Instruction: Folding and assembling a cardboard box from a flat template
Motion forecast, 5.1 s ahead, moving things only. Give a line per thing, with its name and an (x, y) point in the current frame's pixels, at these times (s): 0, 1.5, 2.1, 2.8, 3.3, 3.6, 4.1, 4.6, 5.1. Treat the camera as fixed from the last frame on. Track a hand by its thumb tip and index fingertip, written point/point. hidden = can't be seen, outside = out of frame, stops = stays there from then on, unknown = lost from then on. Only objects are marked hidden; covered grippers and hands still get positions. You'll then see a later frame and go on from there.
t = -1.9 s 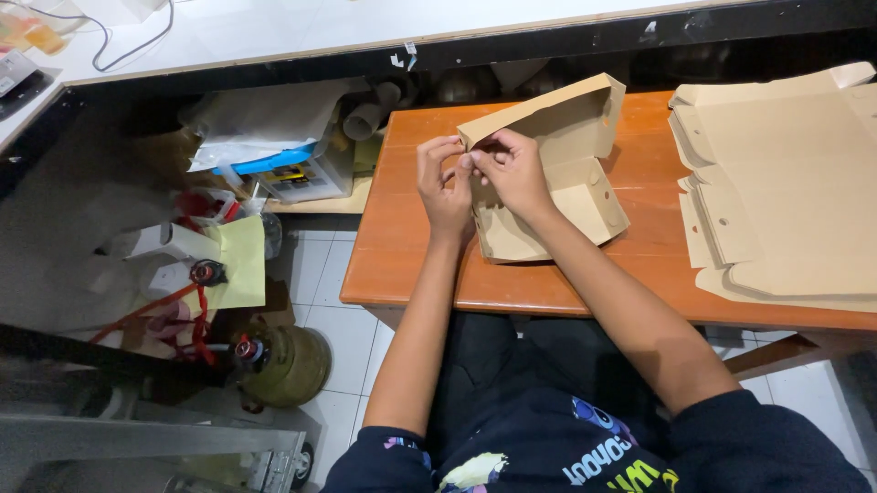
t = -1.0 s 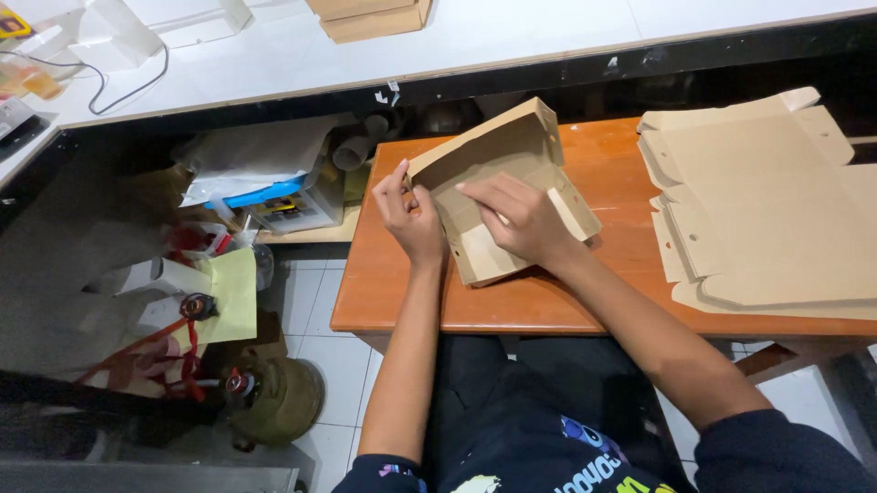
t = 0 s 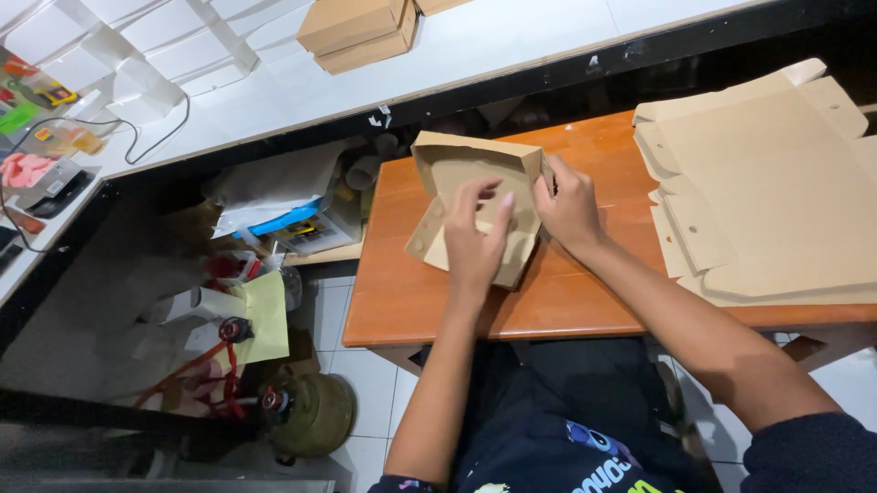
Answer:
brown cardboard clamshell box: (477, 205) (460, 200) (453, 204) (454, 204) (458, 202) (466, 200) (472, 195) (476, 193) (470, 203)
left hand: (513, 196)/(502, 178) (501, 186)/(503, 184) (497, 187)/(498, 181) (489, 186)/(497, 179) (492, 182)/(493, 162) (488, 190)/(486, 169) (513, 189)/(511, 186) (464, 183)/(462, 172) (419, 202)/(406, 174)
right hand: (544, 175)/(546, 185) (516, 184)/(520, 184) (512, 190)/(518, 187) (507, 194)/(516, 164) (501, 208)/(508, 171) (500, 205)/(506, 178) (514, 192)/(516, 167) (514, 196)/(517, 170) (538, 183)/(523, 166)

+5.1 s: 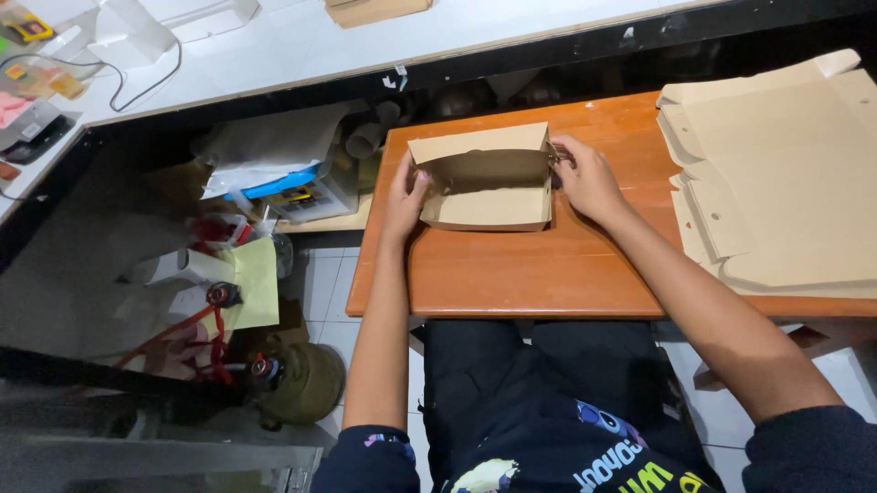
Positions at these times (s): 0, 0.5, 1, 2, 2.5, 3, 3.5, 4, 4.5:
brown cardboard clamshell box: (484, 177) (493, 172) (491, 199) (512, 168) (522, 158) (505, 154) (505, 153) (510, 150) (513, 154)
left hand: (430, 171)/(419, 140) (420, 178)/(427, 172) (438, 226)/(428, 162) (476, 209)/(471, 180) (497, 219)/(475, 158) (488, 209)/(449, 159) (495, 212)/(453, 160) (498, 208)/(459, 162) (497, 212)/(463, 173)
right hand: (556, 161)/(542, 141) (563, 150)/(557, 142) (566, 217)/(533, 147) (551, 149)/(558, 149) (576, 132)/(576, 132) (558, 137)/(552, 117) (554, 139)/(550, 114) (553, 137)/(550, 110) (550, 135)/(553, 103)

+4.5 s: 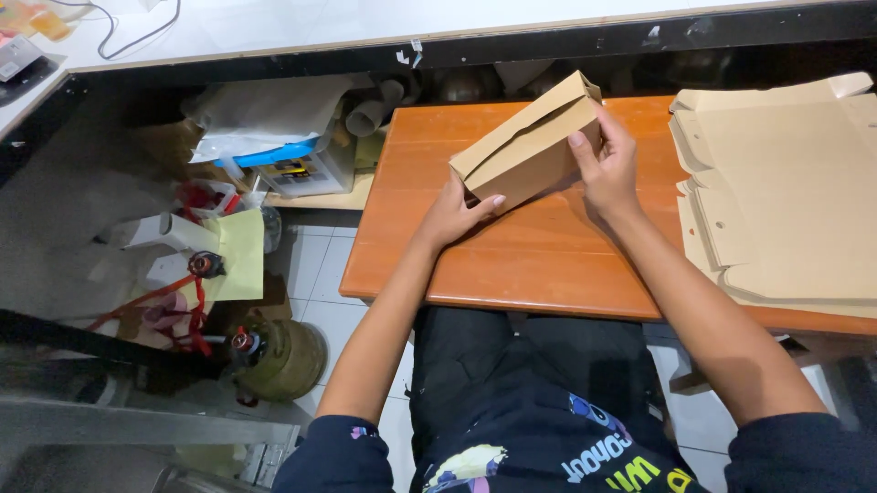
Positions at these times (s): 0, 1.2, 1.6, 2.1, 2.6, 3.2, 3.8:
brown cardboard clamshell box: (529, 144) (509, 152) (505, 157) (499, 156) (498, 158) (493, 157) (499, 150)
left hand: (506, 201)/(474, 159) (476, 180)/(453, 138) (470, 172)/(457, 132) (461, 165)/(441, 128) (433, 159)/(413, 126) (441, 168)/(432, 131) (446, 165)/(433, 131)
right hand: (570, 126)/(576, 94) (545, 168)/(562, 109) (550, 160)/(579, 88) (550, 159)/(561, 99) (560, 144)/(575, 94) (550, 154)/(550, 112) (553, 161)/(546, 136)

